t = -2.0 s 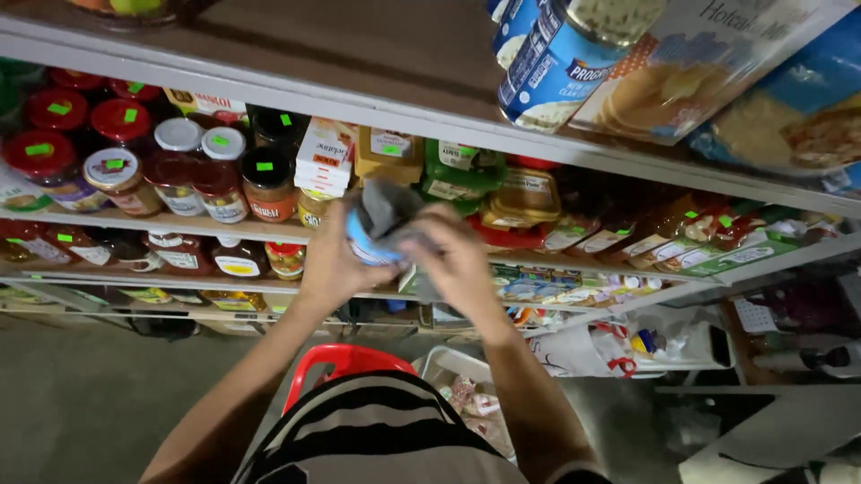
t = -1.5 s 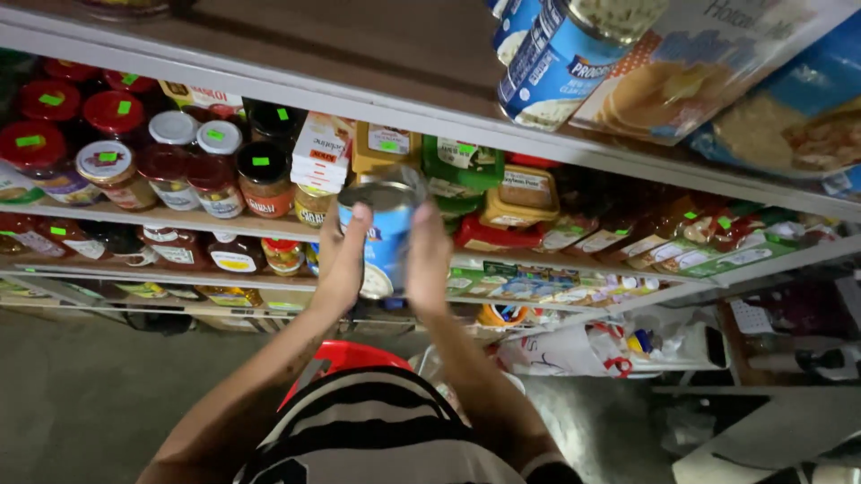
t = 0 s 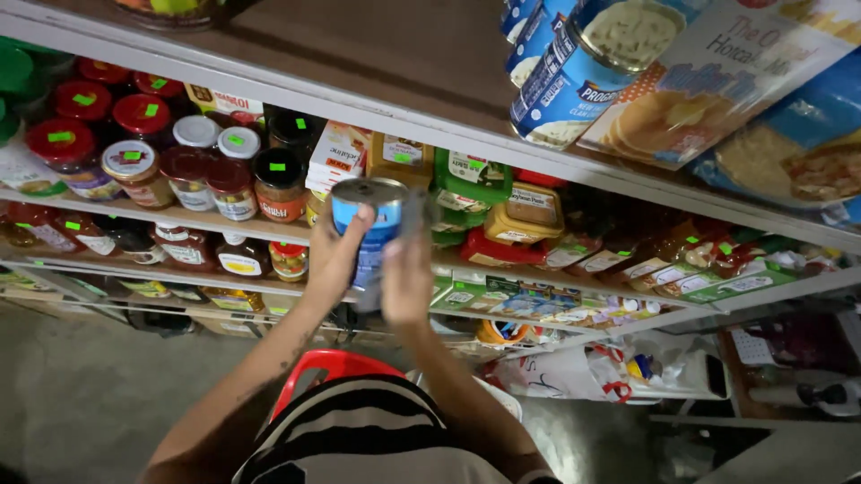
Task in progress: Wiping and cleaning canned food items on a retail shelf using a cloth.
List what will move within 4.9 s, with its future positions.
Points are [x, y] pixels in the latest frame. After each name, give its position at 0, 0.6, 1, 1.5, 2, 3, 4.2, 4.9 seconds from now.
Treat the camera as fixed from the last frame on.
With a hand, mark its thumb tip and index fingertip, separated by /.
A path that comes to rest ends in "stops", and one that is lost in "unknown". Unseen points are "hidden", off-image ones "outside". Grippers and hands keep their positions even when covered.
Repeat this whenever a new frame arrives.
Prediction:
blue Progresso soup can: [366, 231] [371, 225] [372, 236] [366, 229] [358, 222] [368, 212] [348, 214] [380, 253]
gray cloth: [401, 249] [398, 242] [410, 282] [404, 257] [441, 246] [394, 272] [382, 274] [385, 203]
left hand: [368, 217]/[362, 198] [384, 224]/[357, 189] [340, 207]/[351, 189] [357, 224]/[349, 193] [366, 241]/[342, 172] [333, 197]/[355, 189] [322, 183]/[330, 174] [367, 226]/[359, 207]
right hand: [404, 238]/[403, 216] [412, 236]/[413, 206] [424, 226]/[389, 217] [412, 217]/[395, 203] [465, 236]/[447, 217] [430, 246]/[407, 218] [403, 220]/[392, 217] [391, 198]/[391, 184]

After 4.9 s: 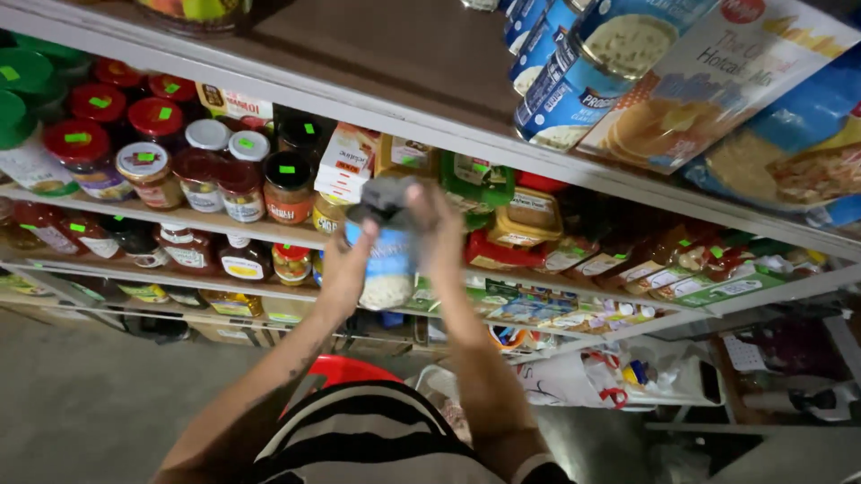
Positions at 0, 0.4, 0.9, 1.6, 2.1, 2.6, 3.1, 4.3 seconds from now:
blue Progresso soup can: [385, 258] [386, 256] [480, 230] [527, 5] outside outside [486, 36] [486, 36]
blue Progresso soup can: hidden hidden outside outside outside outside outside [395, 264]
gray cloth: [393, 208] [396, 233] [527, 306] [470, 103] [461, 93] [459, 85] outside [422, 247]
left hand: [374, 231]/[365, 213] [395, 245]/[381, 215] [480, 297]/[444, 157] [504, 49]/outside [490, 13]/outside outside outside [411, 292]/[389, 222]
right hand: [399, 204]/[399, 191] [403, 213]/[402, 208] [514, 264]/[568, 201] [473, 57]/[509, 42] [472, 38]/[484, 23] [463, 9]/[471, 13] outside [419, 249]/[438, 224]

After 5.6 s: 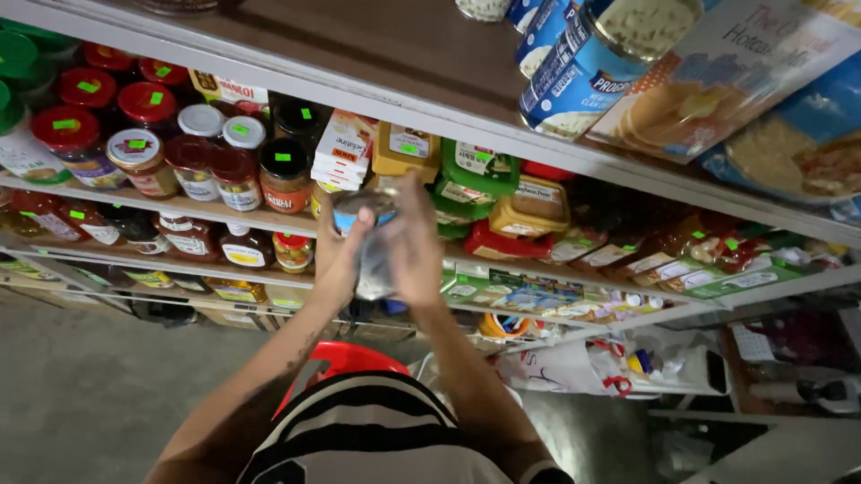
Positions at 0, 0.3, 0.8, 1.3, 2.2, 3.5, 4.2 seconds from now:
blue Progresso soup can: [369, 242] [349, 217] [360, 215] [353, 220] [372, 244] [348, 199] [383, 214]
gray cloth: [383, 249] [360, 243] [400, 238] [382, 230] [407, 219] [364, 293] [420, 243]
left hand: [365, 217]/[336, 190] [355, 212]/[326, 184] [353, 202]/[340, 180] [344, 209]/[347, 196] [346, 207]/[355, 203] [311, 191]/[315, 179] [389, 224]/[353, 162]
right hand: [375, 236]/[385, 197] [332, 243]/[371, 188] [403, 222]/[395, 210] [368, 237]/[391, 194] [409, 210]/[410, 183] [408, 255]/[382, 248] [433, 213]/[414, 198]

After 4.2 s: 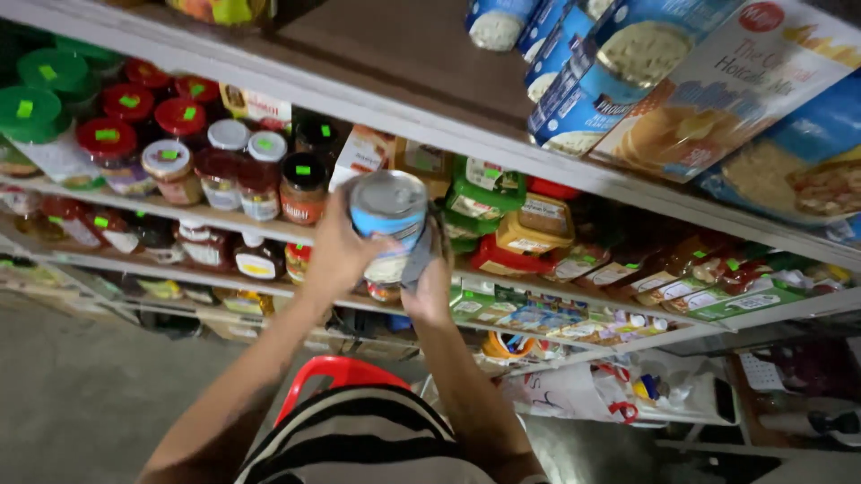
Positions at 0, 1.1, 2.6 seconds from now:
blue Progresso soup can: [387, 226] [366, 219] [427, 166]
gray cloth: [422, 255] [422, 236] [473, 292]
left hand: [393, 236]/[361, 176] [380, 253]/[353, 183] [434, 199]/[401, 79]
right hand: [436, 227]/[418, 212] [414, 242]/[418, 229] [420, 263]/[463, 166]

